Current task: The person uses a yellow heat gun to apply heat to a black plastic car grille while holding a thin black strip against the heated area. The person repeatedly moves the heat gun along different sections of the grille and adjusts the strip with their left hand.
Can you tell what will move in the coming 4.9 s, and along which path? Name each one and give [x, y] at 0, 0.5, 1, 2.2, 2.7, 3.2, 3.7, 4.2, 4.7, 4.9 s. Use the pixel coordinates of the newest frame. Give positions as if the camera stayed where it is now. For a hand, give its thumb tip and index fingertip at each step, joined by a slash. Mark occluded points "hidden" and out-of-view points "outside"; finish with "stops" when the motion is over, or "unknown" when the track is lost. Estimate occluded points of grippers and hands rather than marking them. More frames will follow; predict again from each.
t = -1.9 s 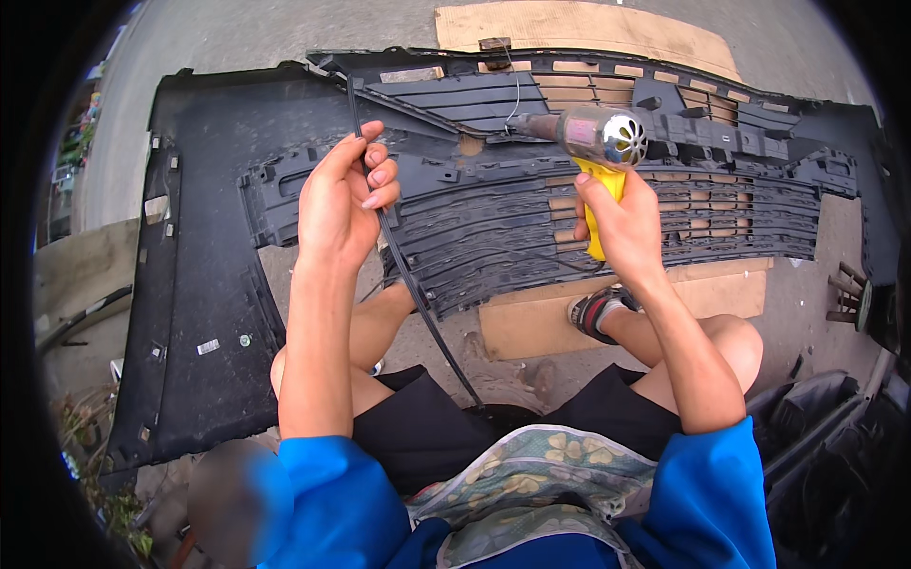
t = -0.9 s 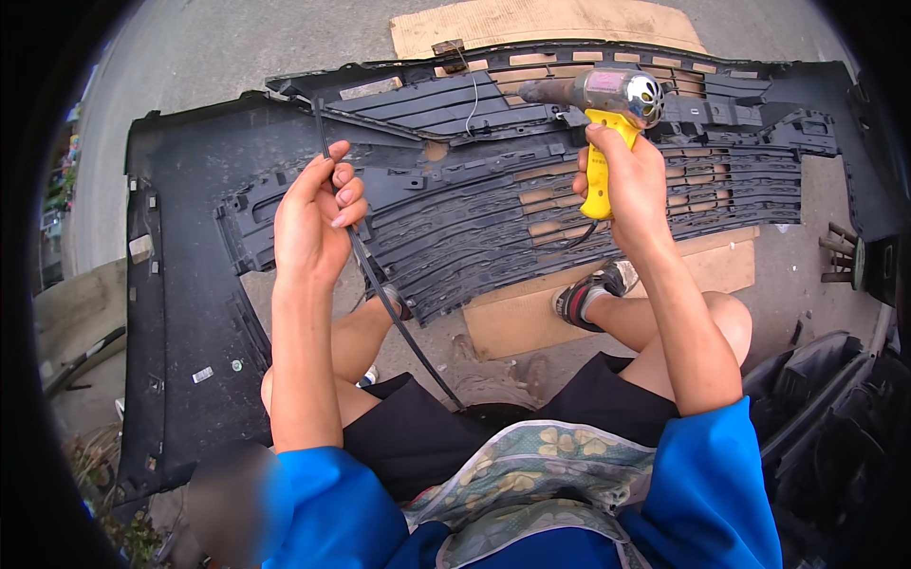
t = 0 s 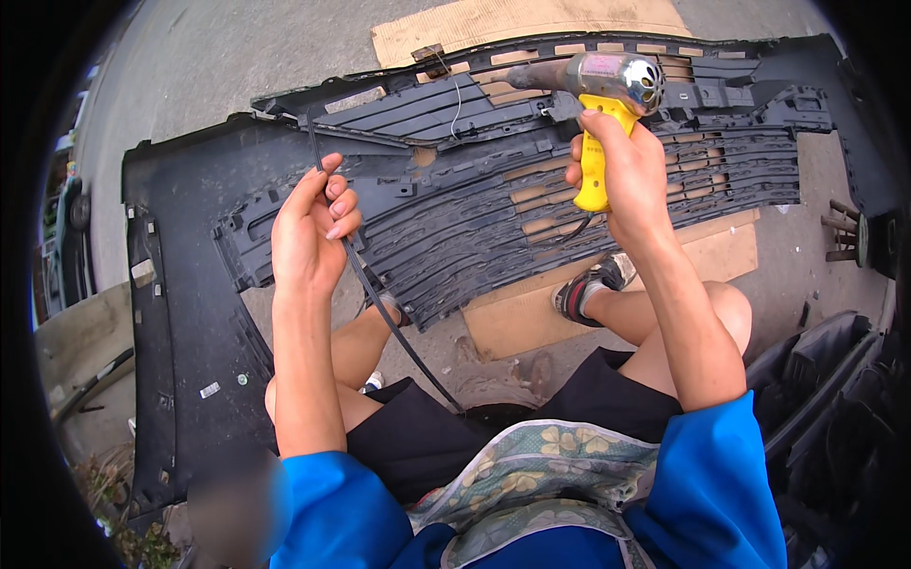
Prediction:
yellow-handled heat gun: [605, 102] [608, 109] [608, 108] [543, 83] [528, 90] [515, 92] [510, 94] [511, 92] [506, 85] [504, 86]
thin black plastic strip: [362, 276] hidden hidden [524, 229] [533, 209] [533, 206] [524, 208] [516, 212] [473, 243] [472, 241]
right hand: [586, 116]/[579, 127] [590, 121]/[584, 133] [588, 124]/[583, 135] [541, 100]/[551, 108] [526, 102]/[539, 110] [512, 104]/[524, 114] [507, 105]/[520, 117] [507, 105]/[517, 116] [511, 111]/[517, 125] [509, 115]/[515, 128]

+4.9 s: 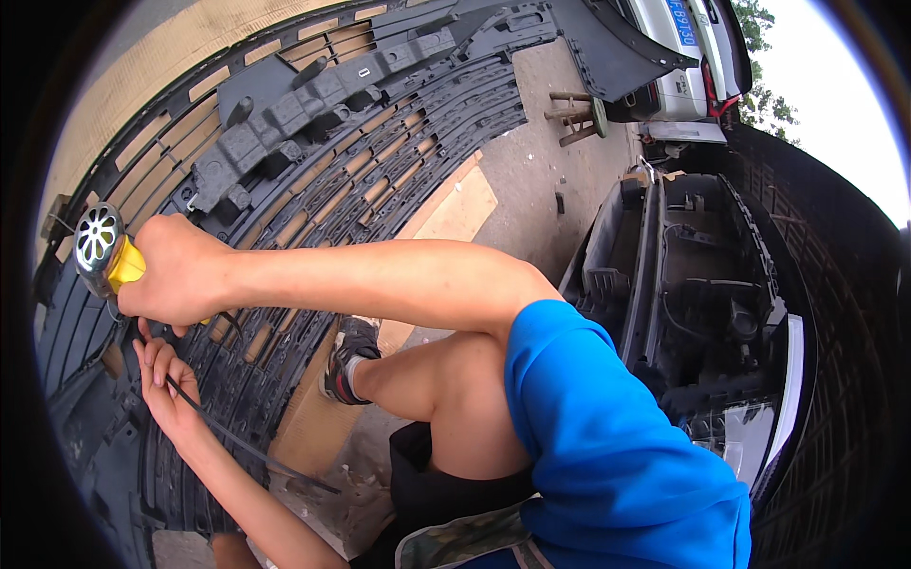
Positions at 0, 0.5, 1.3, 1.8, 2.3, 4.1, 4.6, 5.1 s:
yellow-handled heat gun: [110, 256] [133, 242] [133, 245] [134, 242] [134, 243] hidden [131, 243] [131, 242]
thin black plastic strip: [216, 424] [237, 413] [226, 387] stops
right hand: [136, 302]/[154, 308] [138, 281]/[157, 288] [134, 274]/[159, 271] stops

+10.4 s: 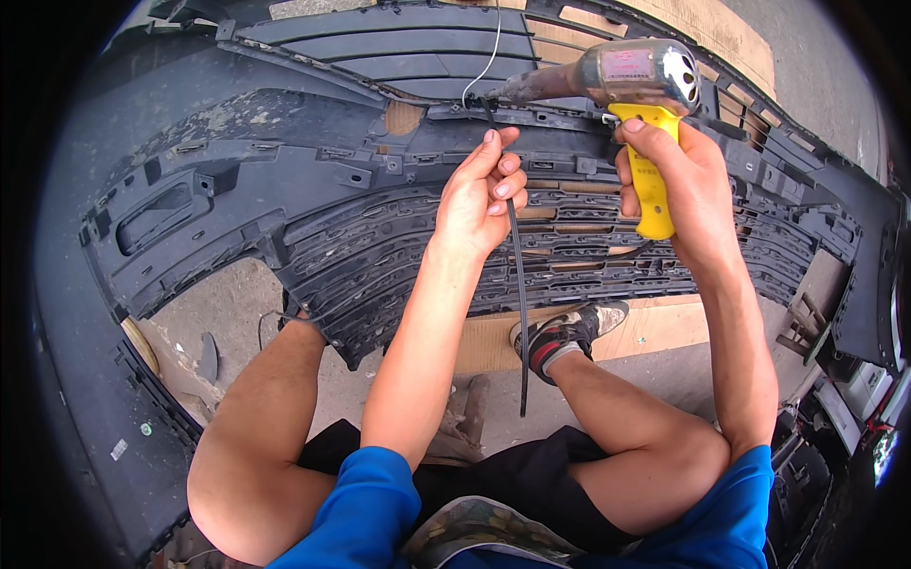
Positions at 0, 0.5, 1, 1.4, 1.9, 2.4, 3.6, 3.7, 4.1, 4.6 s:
yellow-handled heat gun: [641, 105] [640, 105] [640, 105] [640, 104] [640, 105] [641, 103] [647, 105] [648, 105] [650, 108] [685, 124]

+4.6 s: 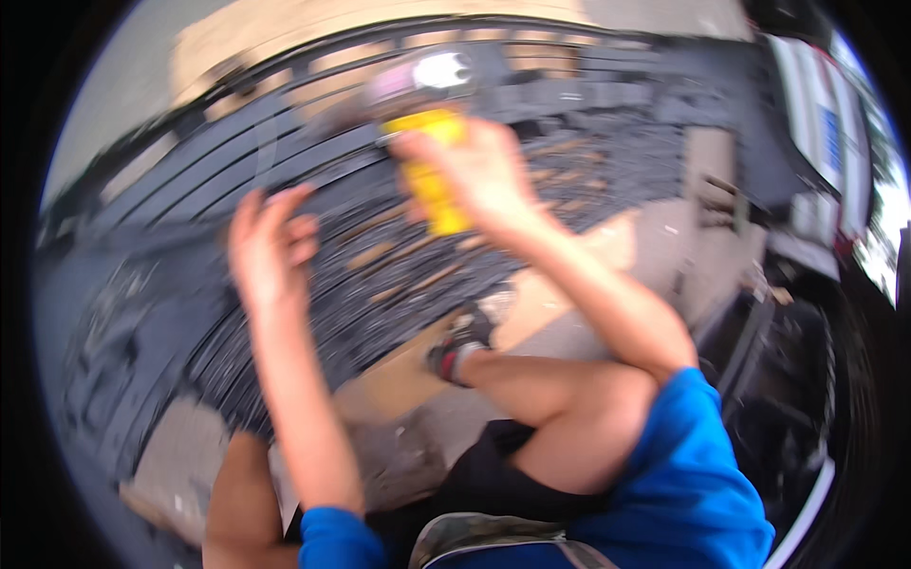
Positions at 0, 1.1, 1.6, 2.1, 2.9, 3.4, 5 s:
yellow-handled heat gun: [419, 118] [376, 163] [349, 171] [353, 171] [347, 172] [349, 174] [423, 170]
thin black plastic strip: hidden [256, 113] [262, 112] [263, 114] [259, 118] [257, 118] [96, 250]
left hand: [282, 193]/[270, 185] [263, 118]/[271, 109] [267, 115]/[276, 107] [269, 114]/[277, 106] [263, 113]/[269, 107] [261, 112]/[267, 105] [131, 225]/[137, 207]
right hand: [398, 140]/[400, 155] [368, 198]/[383, 201] [342, 209]/[362, 205] [344, 209]/[365, 205] [339, 209]/[358, 204] [340, 210]/[358, 204] [432, 180]/[415, 198]

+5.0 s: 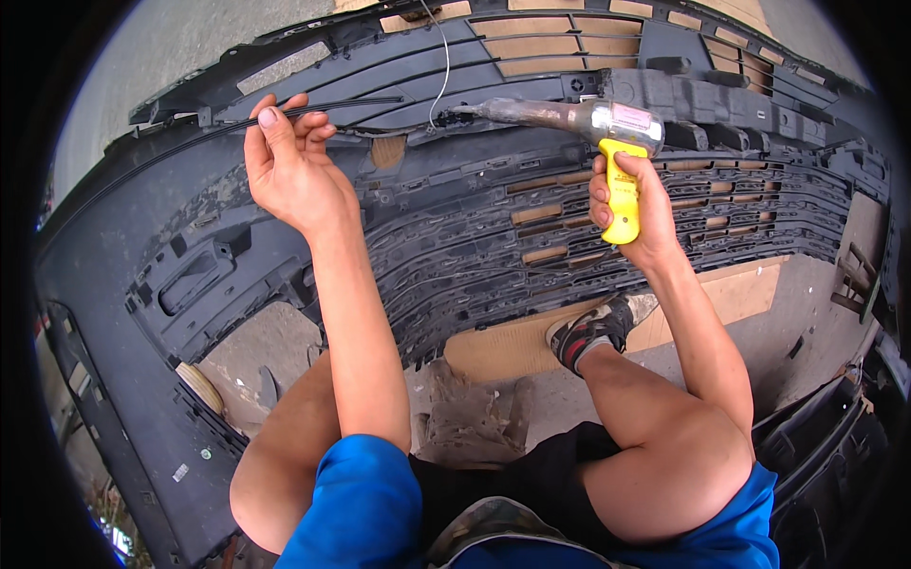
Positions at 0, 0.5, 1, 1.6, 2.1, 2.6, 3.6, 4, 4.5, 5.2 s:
yellow-handled heat gun: [612, 142] [610, 143] [609, 145] [600, 142] [601, 139] [601, 138] [601, 139] [603, 140] [617, 141] [664, 145]
thin black plastic strip: [214, 132] [215, 135] [218, 136] [220, 135] [218, 135] [217, 133] [222, 133] [219, 134] [223, 131] [253, 117]
left hand: [265, 114]/[275, 98] [266, 114]/[274, 98] [266, 115]/[275, 101] [266, 116]/[276, 99] [265, 115]/[273, 100] [262, 113]/[273, 97] [264, 114]/[274, 98] [262, 116]/[271, 99] [263, 114]/[275, 98] [335, 99]/[340, 89]
right hand: [620, 156]/[598, 168] [619, 157]/[598, 169] [620, 156]/[599, 170] [611, 155]/[590, 168] [613, 151]/[591, 165] [611, 152]/[591, 166] [610, 153]/[591, 166] [615, 154]/[594, 167] [628, 155]/[607, 167] [677, 161]/[654, 170]

